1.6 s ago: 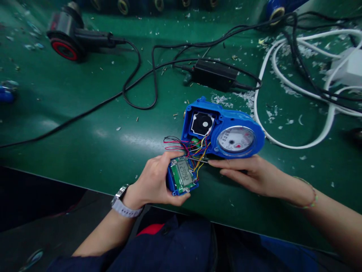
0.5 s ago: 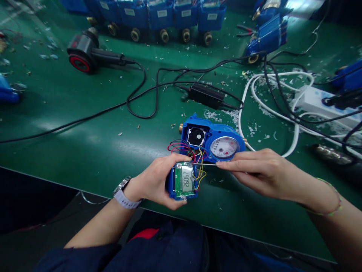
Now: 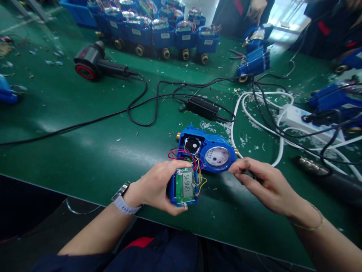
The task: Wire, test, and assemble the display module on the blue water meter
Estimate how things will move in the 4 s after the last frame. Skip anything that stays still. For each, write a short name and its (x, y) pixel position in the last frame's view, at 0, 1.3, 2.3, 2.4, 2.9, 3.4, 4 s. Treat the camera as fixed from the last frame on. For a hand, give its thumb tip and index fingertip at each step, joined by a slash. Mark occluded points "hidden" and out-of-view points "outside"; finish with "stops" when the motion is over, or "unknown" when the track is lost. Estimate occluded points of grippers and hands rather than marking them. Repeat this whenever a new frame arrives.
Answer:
LCD display module in blue holder: (184, 187) (193, 185) (195, 190) (195, 190) (196, 192) (196, 193) (197, 195)
screwdriver with dark green handle: (236, 168) (202, 168) hidden hidden hidden hidden hidden
left hand: (184, 204)/(195, 166) (201, 199)/(193, 163) (199, 210)/(199, 168) (199, 210)/(199, 169) (200, 211)/(201, 171) (200, 210)/(201, 173) (202, 210)/(204, 173)
right hand: (238, 171)/(228, 174) (227, 181)/(209, 173) (204, 177)/(207, 174) (207, 179)/(195, 169) (213, 186)/(200, 176) (209, 181)/(205, 180) (199, 174)/(202, 181)

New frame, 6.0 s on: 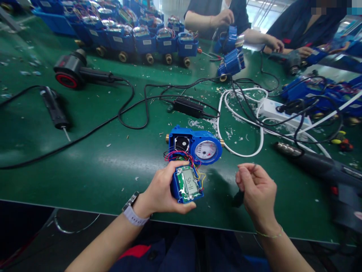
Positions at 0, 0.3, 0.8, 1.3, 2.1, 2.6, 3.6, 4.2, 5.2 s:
screwdriver with dark green handle: (240, 196) (235, 179) (250, 191) (232, 188) (231, 185) (218, 186) (204, 186) (203, 188) (238, 179)
right hand: (238, 167)/(237, 169) (228, 173)/(227, 179) (248, 182)/(239, 182) (232, 190)/(224, 185) (232, 193)/(228, 181) (227, 200)/(219, 189) (220, 203)/(205, 188) (217, 204)/(205, 192) (238, 185)/(236, 174)

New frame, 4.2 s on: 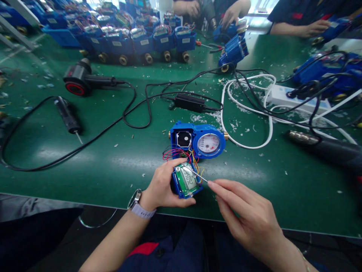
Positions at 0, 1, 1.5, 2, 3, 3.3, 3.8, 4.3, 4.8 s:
LCD display module in blue holder: (187, 180) (192, 179) (198, 181) (200, 178) (210, 191) (216, 172) (212, 187) (204, 147) (185, 130)
screwdriver with dark green handle: (206, 181) (242, 170) (250, 177) stops
left hand: (196, 201)/(187, 160) (203, 203)/(188, 159) (205, 195)/(193, 163) (202, 191)/(191, 164) (191, 192)/(194, 177) (166, 155)/(163, 140) (176, 127)/(179, 120) (176, 127)/(178, 124) (171, 126)/(174, 120)
right hand: (221, 195)/(208, 184) (245, 177)/(242, 167) (216, 177)/(205, 174) (222, 184)/(219, 186) (208, 188)/(203, 182) (226, 179)/(223, 178) (220, 194)/(222, 166) (210, 157)/(220, 135) (183, 144)/(186, 127)

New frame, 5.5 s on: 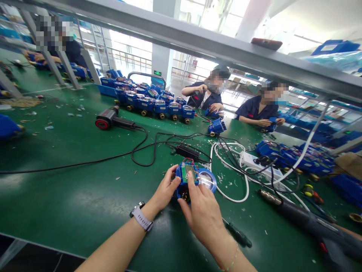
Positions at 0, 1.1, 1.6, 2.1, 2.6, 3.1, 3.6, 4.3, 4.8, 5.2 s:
blue water meter body with round dial: (195, 181) (195, 187) (197, 202) (201, 221) (203, 225) (202, 226) (198, 227) (202, 229) (202, 228) (199, 227)
LCD display module in blue holder: (188, 174) hidden hidden (197, 202) (197, 199) (198, 198) (197, 198) (199, 200) (198, 200) (196, 199)
right hand: (182, 196)/(187, 169) (197, 203)/(194, 179) unknown

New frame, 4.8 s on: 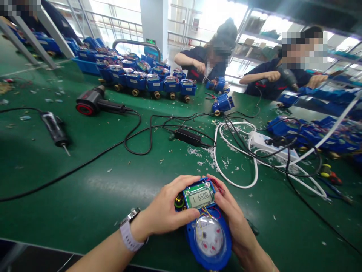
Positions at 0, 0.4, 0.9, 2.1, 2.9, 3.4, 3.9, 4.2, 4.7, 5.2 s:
LCD display module in blue holder: (199, 196) (196, 195) (195, 196) (206, 195) (206, 195) (203, 195) (206, 195) (212, 194) (202, 195) (204, 197)
left hand: (200, 212)/(203, 179) (192, 197)/(199, 181) (187, 193)/(197, 181) (177, 178)/(186, 167) (189, 198)/(198, 179) (188, 193)/(198, 179) (184, 195)/(196, 174) (185, 190)/(193, 176) (194, 199)/(197, 180) (194, 201)/(198, 180)
right hand: (215, 190)/(207, 177) (211, 190)/(206, 178) (209, 191)/(205, 179) (220, 204)/(213, 187) (221, 203)/(214, 186) (218, 203)/(212, 186) (220, 203)/(213, 186) (224, 202)/(215, 188) (224, 214)/(213, 190) (224, 220)/(233, 192)

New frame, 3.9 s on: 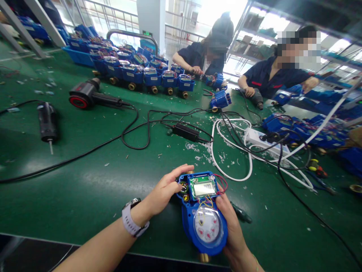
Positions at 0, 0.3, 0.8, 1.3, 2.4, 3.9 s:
left hand: (183, 186)/(194, 167) (184, 182)/(192, 168) (192, 189)/(195, 172) (192, 192)/(196, 172) stops
right hand: (217, 193)/(210, 179) (220, 193)/(212, 180) (220, 203)/(210, 182) (221, 208)/(229, 183) (219, 211)/(219, 193) (220, 209)/(225, 188)

